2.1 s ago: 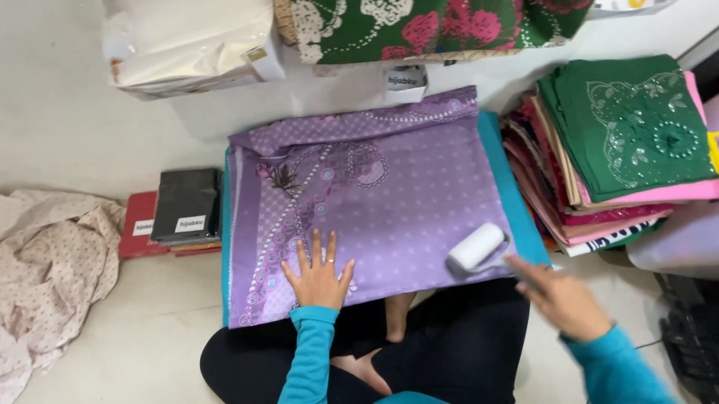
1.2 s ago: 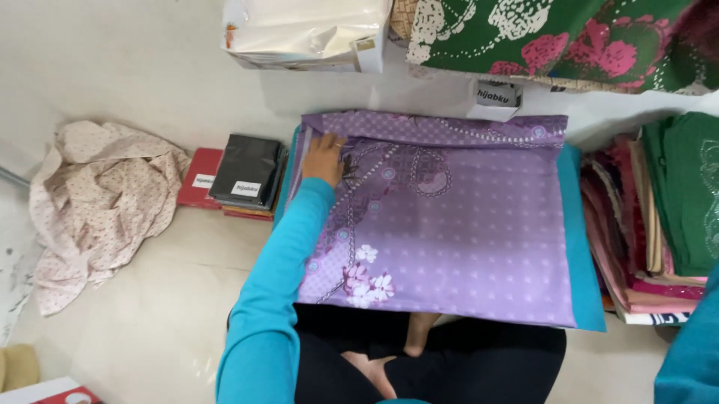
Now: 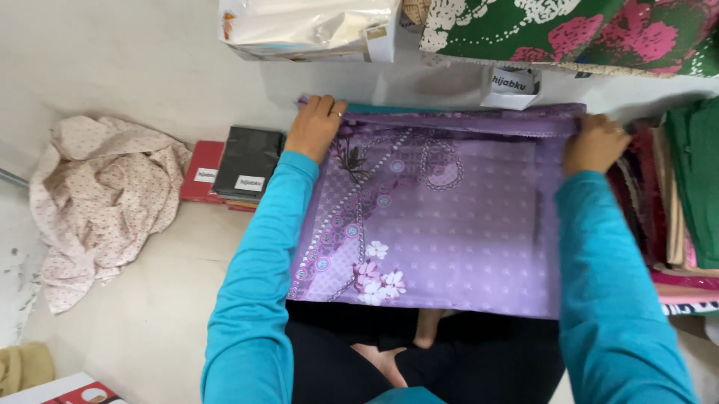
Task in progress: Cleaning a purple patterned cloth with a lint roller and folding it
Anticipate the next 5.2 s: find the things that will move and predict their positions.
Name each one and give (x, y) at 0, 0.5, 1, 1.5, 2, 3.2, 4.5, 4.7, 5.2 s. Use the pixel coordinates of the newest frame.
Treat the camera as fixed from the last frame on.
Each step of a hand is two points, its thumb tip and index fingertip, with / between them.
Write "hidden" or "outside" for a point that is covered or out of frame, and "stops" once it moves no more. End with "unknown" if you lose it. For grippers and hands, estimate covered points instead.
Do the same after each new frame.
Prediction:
purple floral cloth: (436, 210) (442, 224) (439, 229) (440, 227) (442, 225) (454, 229) (447, 232) stops
left hand: (337, 117)/(340, 108) (308, 201)/(315, 193) (302, 221)/(306, 216) (316, 151)/(321, 129) (317, 131)/(319, 127) (335, 147)/(344, 126) (387, 305)/(396, 267) (345, 310)/(364, 285) (301, 298)/(308, 283)
right hand: (582, 131)/(581, 119) (602, 236)/(586, 215) (603, 230)/(589, 215) (573, 162)/(582, 144) (574, 160)/(579, 146) (579, 170)/(581, 150) (515, 252)/(518, 226) (589, 275)/(606, 252) (578, 345)/(579, 308)

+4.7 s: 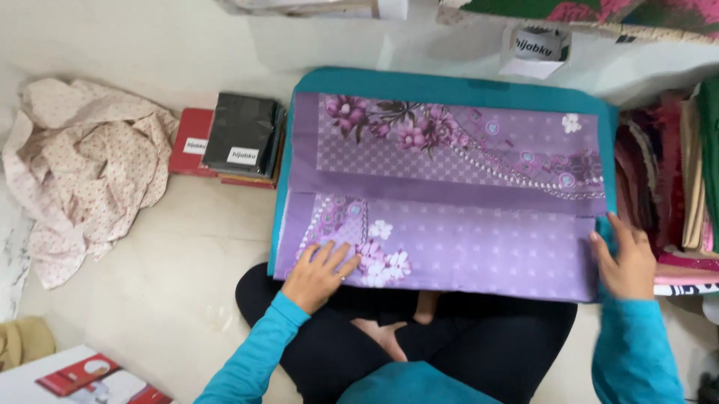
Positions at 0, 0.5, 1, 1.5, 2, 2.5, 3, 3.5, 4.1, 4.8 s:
purple floral cloth: (444, 196) (443, 196) (446, 193) (443, 195) (445, 191) (443, 188) (447, 202) (435, 212) (443, 213) (443, 218)
left hand: (337, 279)/(357, 253) (290, 267)/(297, 252) (291, 270)/(287, 264) (282, 256)/(283, 252) (356, 286)/(352, 257) (332, 260)/(336, 253) (255, 252)/(272, 236) (292, 233)/(288, 205) (299, 136)/(290, 134) (307, 133)/(299, 118)
right hand: (591, 239)/(610, 216) (574, 310)/(578, 273) (601, 279)/(600, 265) (594, 285)/(589, 270) (608, 263)/(609, 246) (633, 253)/(636, 247) (649, 283)/(648, 280) (617, 231)/(622, 214) (581, 154)/(582, 156) (576, 152)/(576, 147)

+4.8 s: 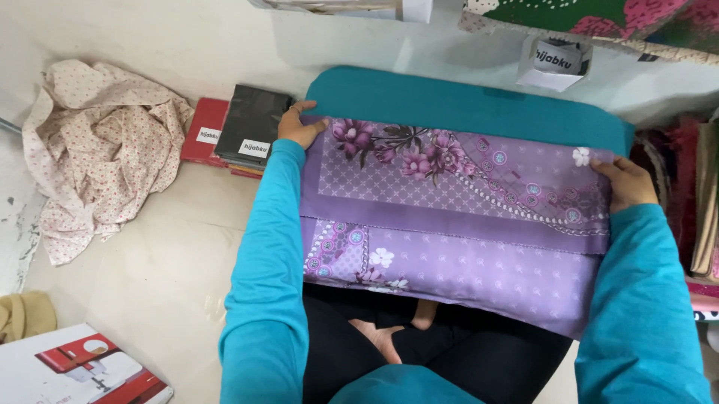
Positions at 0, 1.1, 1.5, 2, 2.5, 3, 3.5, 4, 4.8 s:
purple floral cloth: (455, 221) (447, 215) (450, 216) (456, 224) (453, 224) (457, 171) (465, 182) (454, 216) (462, 202)
left hand: (323, 125)/(316, 109) (388, 263)/(394, 228) (363, 279)/(376, 272) (402, 291)/(417, 283) (315, 278)/(325, 267) (311, 121)/(304, 114) (303, 154)/(307, 139) (377, 235)/(385, 215) (306, 95)/(327, 71)
right hand: (597, 164)/(597, 158) (607, 216)/(634, 191) (599, 322)/(623, 317) (626, 327)/(636, 291) (644, 306)/(648, 294) (628, 154)/(632, 151) (652, 188)/(651, 185) (562, 273)/(564, 242) (692, 151)/(690, 126)

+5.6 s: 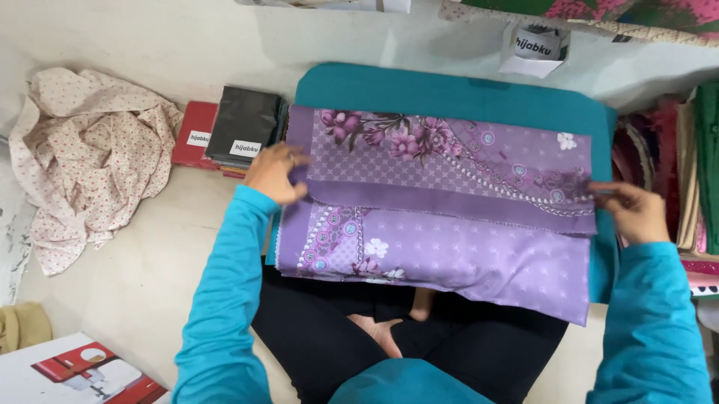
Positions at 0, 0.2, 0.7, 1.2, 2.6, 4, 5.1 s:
purple floral cloth: (438, 208) (435, 210) (435, 210) (440, 210) (457, 167) (444, 154) (445, 151)
left hand: (301, 185)/(309, 161) (352, 143)/(356, 128) (353, 151)/(338, 121) (377, 295)/(389, 260) (301, 122)/(292, 118) (340, 147)/(332, 127) (302, 172)/(286, 162)
right hand: (609, 205)/(597, 187) (576, 163)/(568, 141) (523, 153)/(531, 129) (581, 284)/(604, 277) (631, 153)/(633, 157) (557, 164)/(584, 143) (580, 171)/(598, 178)

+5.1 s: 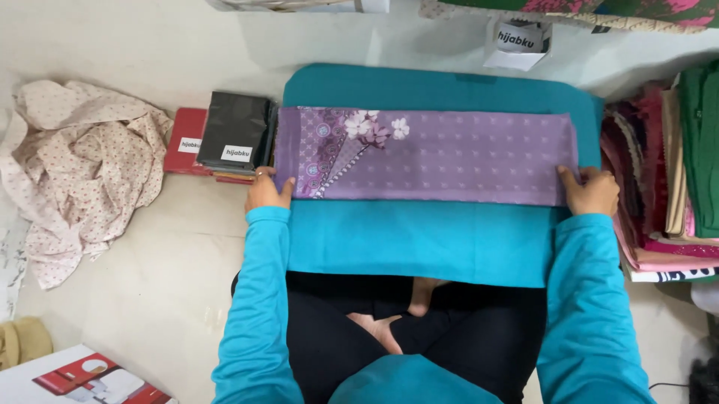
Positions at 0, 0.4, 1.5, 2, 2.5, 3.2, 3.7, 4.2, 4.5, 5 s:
purple floral cloth: (429, 156) (426, 157) (429, 208) (433, 206) (427, 206) (429, 208) (429, 208) (430, 205) stops
left hand: (289, 183)/(272, 173) (293, 181)/(269, 174) (364, 187)/(365, 163) (383, 165)/(387, 153) (374, 159)/(365, 154) (397, 176)/(392, 167) (377, 188)/(372, 158) (332, 158)/(324, 152) (326, 150)/(316, 156) (312, 155)/(308, 147)
right hand: (563, 170)/(580, 176) (564, 174)/(583, 180) (540, 196)/(544, 181) (475, 186)/(477, 171) (537, 184)/(544, 175) (537, 183)/(546, 162) (515, 199)/(535, 178) (512, 195)/(523, 178) (435, 173)/(428, 162) (423, 159)/(425, 157)

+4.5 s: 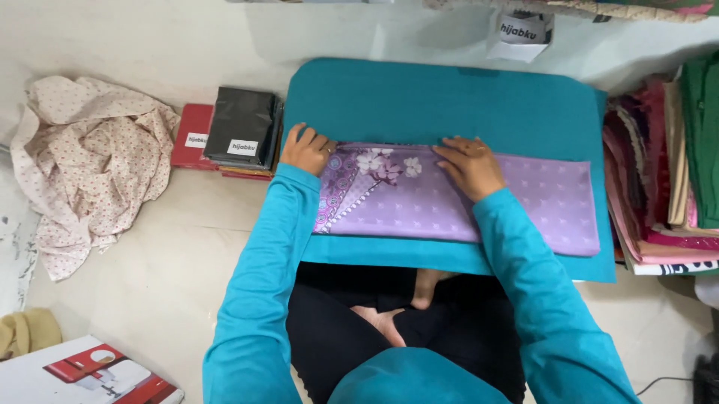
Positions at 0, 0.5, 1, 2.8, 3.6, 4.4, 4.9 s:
purple floral cloth: (444, 195) (440, 192) (443, 192) (432, 186) stops
white lint roller with gray handle: hidden hidden hidden hidden (572, 221) (510, 204) (355, 167)
left hand: (335, 140)/(324, 147) (320, 146)/(316, 139) (312, 140)/(298, 143) (398, 188)/(385, 143) (395, 186)/(381, 146) (333, 186)/(316, 154) (305, 185)/(294, 160)
right hand: (442, 163)/(436, 152) (430, 150)/(432, 148) (420, 147)/(424, 148) unknown

